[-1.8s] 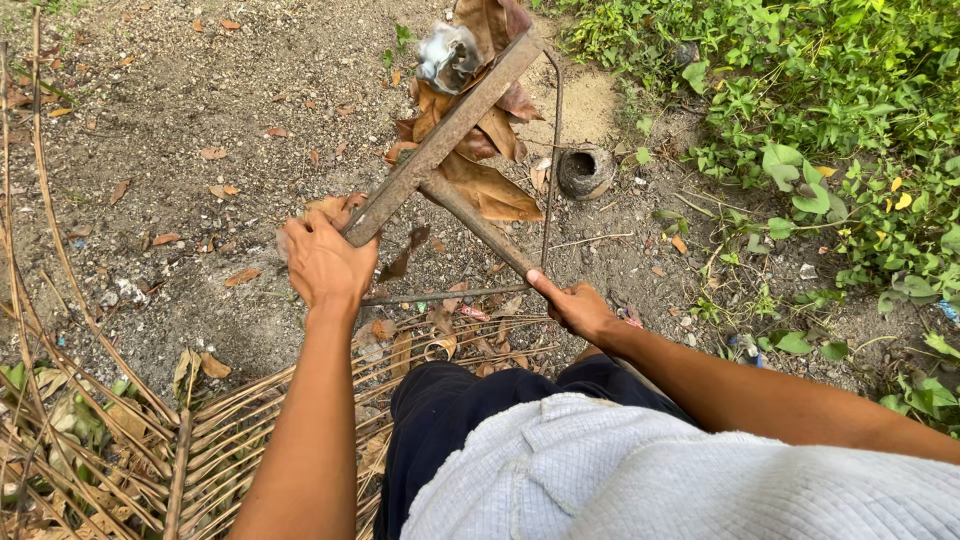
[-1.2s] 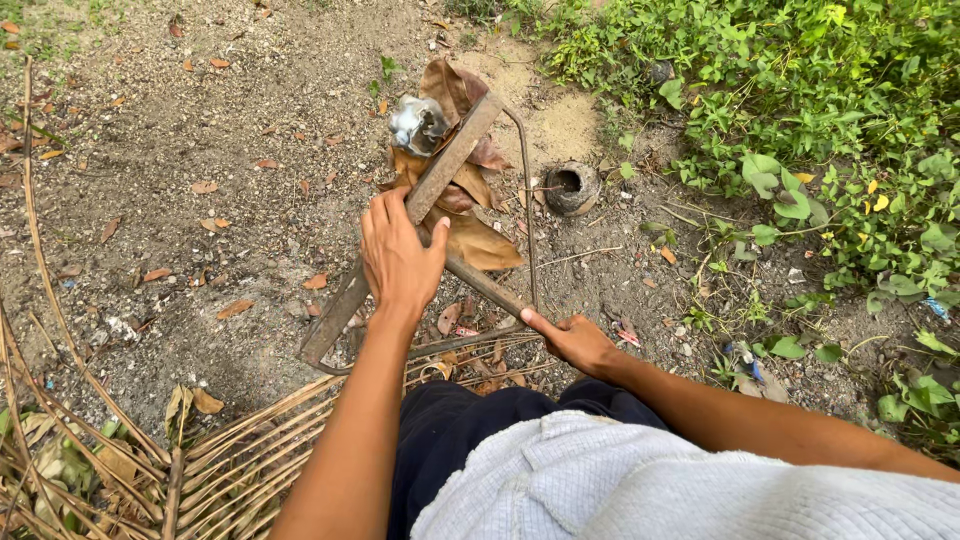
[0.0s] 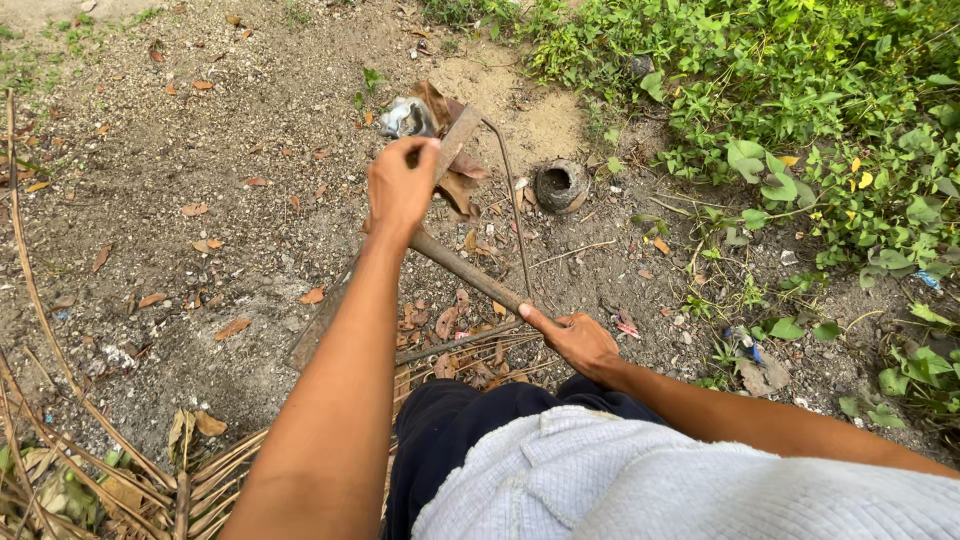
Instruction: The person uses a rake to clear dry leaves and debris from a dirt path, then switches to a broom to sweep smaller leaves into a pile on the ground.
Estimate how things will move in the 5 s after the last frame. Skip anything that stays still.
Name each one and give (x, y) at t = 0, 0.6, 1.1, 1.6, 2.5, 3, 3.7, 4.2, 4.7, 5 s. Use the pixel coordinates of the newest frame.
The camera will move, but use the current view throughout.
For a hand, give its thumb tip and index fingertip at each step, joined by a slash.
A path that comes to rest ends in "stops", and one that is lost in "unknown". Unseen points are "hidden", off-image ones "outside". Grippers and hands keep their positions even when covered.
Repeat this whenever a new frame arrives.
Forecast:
metal rake with dark green handle: (462, 268) (472, 258) (470, 260) (468, 273) (456, 282) (452, 289) (438, 304) (413, 317) (381, 279) (382, 247)
clump of large dry brown leaves: (447, 150) (458, 125) (457, 127) (441, 146) (422, 177) (413, 144) (402, 166) (328, 166) (281, 112) (279, 95)
crumpled white-grey plastic scrap: (405, 120) (426, 98) (426, 99) (414, 107) (384, 159) hidden hidden hidden hidden hidden
left hand: (439, 153)/(414, 143) (429, 137)/(408, 121) (433, 134)/(414, 122) (434, 149)/(407, 150) (394, 189)/(370, 178) (357, 168)/(340, 160) (391, 168)/(383, 158) (319, 261)/(314, 248) (283, 225)/(289, 228) (262, 216)/(269, 224)
right hand: (526, 317)/(556, 356) (538, 314)/(571, 352) (535, 316)/(569, 354) (535, 321)/(564, 357) (525, 324)/(564, 361) (521, 333)/(557, 359) (512, 340)/(538, 348) (493, 342)/(523, 353) (458, 295)/(500, 316) (456, 252)/(503, 268)

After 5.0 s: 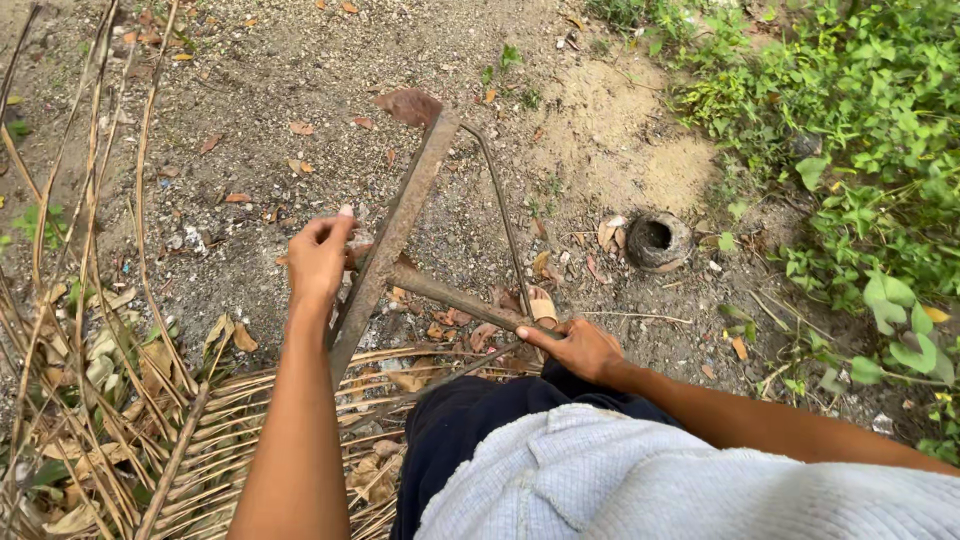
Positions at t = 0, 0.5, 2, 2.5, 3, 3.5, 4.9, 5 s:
metal rake with dark green handle: (450, 295) (498, 143) outside outside outside outside outside outside
clump of large dry brown leaves: (408, 106) outside hidden hidden hidden hidden hidden hidden
left hand: (346, 222)/(351, 228) (425, 115)/(415, 116) outside outside outside outside outside outside
right hand: (523, 336)/(565, 365) (568, 172)/(600, 204) outside outside outside outside outside outside

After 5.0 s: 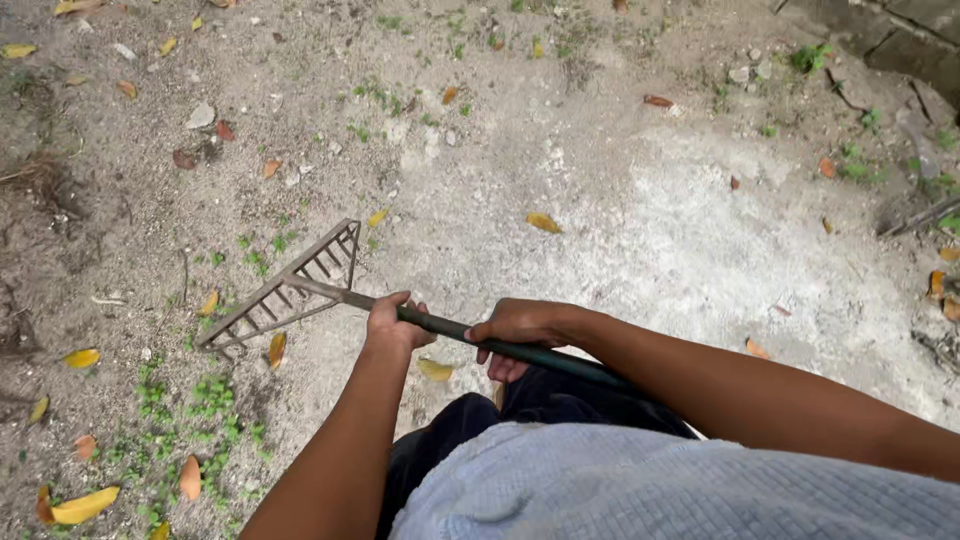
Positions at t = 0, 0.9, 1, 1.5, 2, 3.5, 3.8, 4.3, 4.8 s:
metal rake with dark green handle: (366, 303) outside outside outside outside outside outside outside outside
left hand: (406, 292)/(409, 294) outside outside outside outside outside outside outside outside
right hand: (472, 323)/(489, 355) outside outside outside outside outside outside outside outside

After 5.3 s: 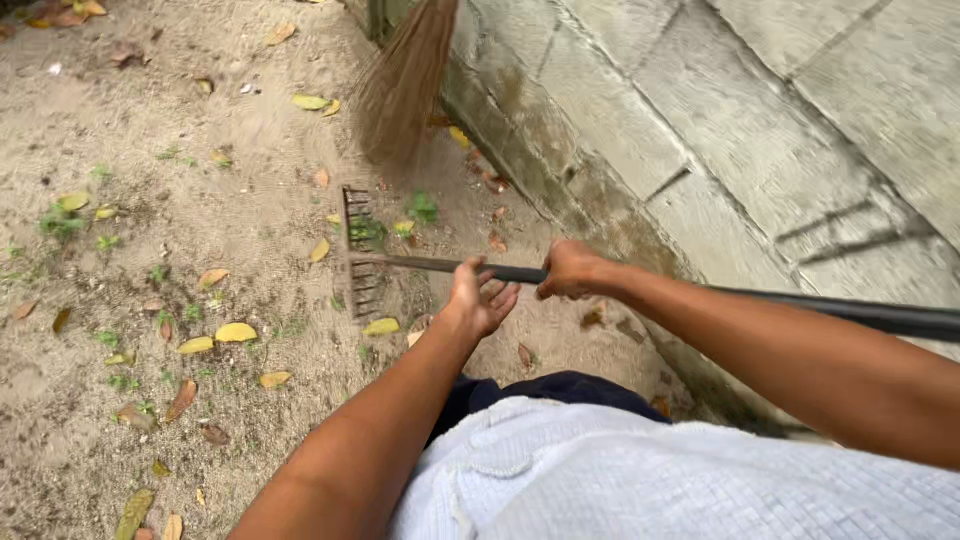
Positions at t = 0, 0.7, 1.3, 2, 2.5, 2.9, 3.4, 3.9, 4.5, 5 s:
metal rake with dark green handle: (502, 273) (524, 130) (511, 48) (511, 48) hidden hidden hidden hidden hidden hidden
stick broom with black band: (408, 83) (408, 83) (408, 83) outside (263, 22) (205, 258) (264, 523) outside outside outside
left hand: (480, 258)/(495, 268) (399, 134)/(414, 134) (376, 7)/(388, 12) (351, 43)/(355, 44) (298, 110)/(313, 101) (271, 347)/(272, 316) (276, 528)/(287, 510) outside outside outside
right hand: (542, 298)/(561, 294) (561, 126)/(550, 133) outside outside (256, 10)/outside (196, 147)/(212, 171) (213, 315)/(220, 323) outside outside outside

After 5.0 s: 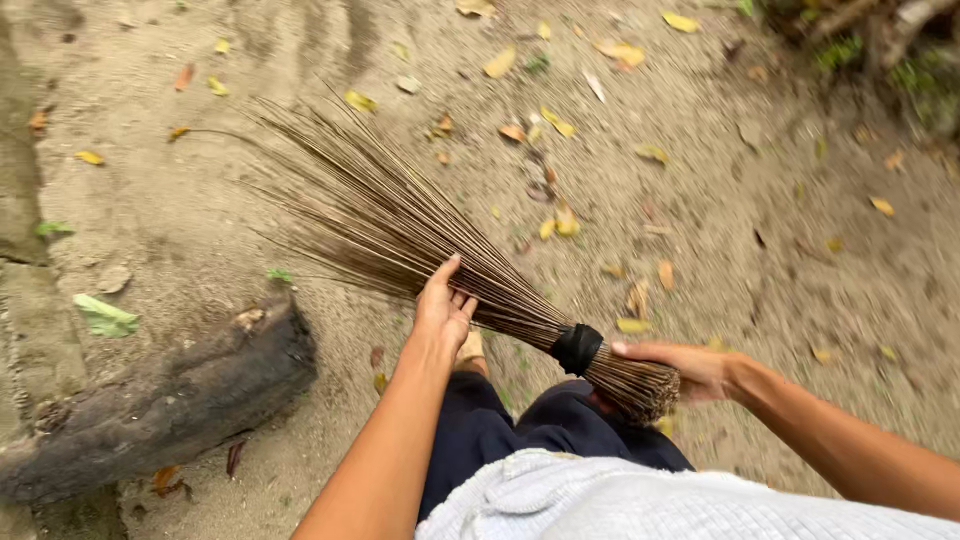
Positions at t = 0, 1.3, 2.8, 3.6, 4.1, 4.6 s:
stick broom with black band: (480, 282) outside outside outside outside outside
broad tan dry leaf: (474, 6) (474, 6) (474, 6) outside outside outside
left hand: (454, 258)/(461, 259) (411, 27)/(419, 25) outside outside outside outside
right hand: (618, 340)/(601, 367) outside outside outside outside outside

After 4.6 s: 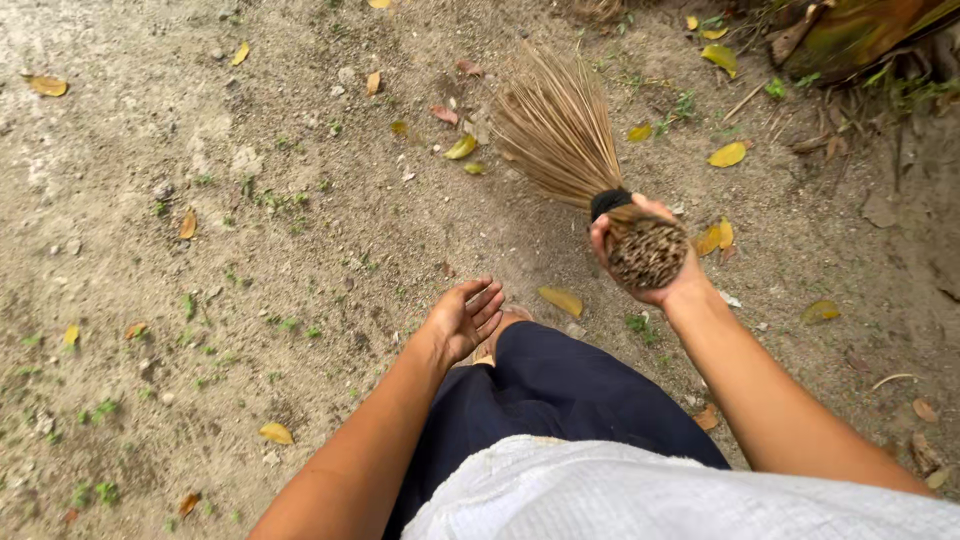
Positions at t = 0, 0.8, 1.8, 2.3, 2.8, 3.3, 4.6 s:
stick broom with black band: (582, 165) outside outside outside outside outside outside
broad tan dry leaf: (600, 9) hidden hidden outside stops
left hand: (480, 281)/(491, 279) (420, 9)/(448, 26) outside outside outside outside outside
right hand: (638, 201)/(610, 214) outside outside outside outside outside outside

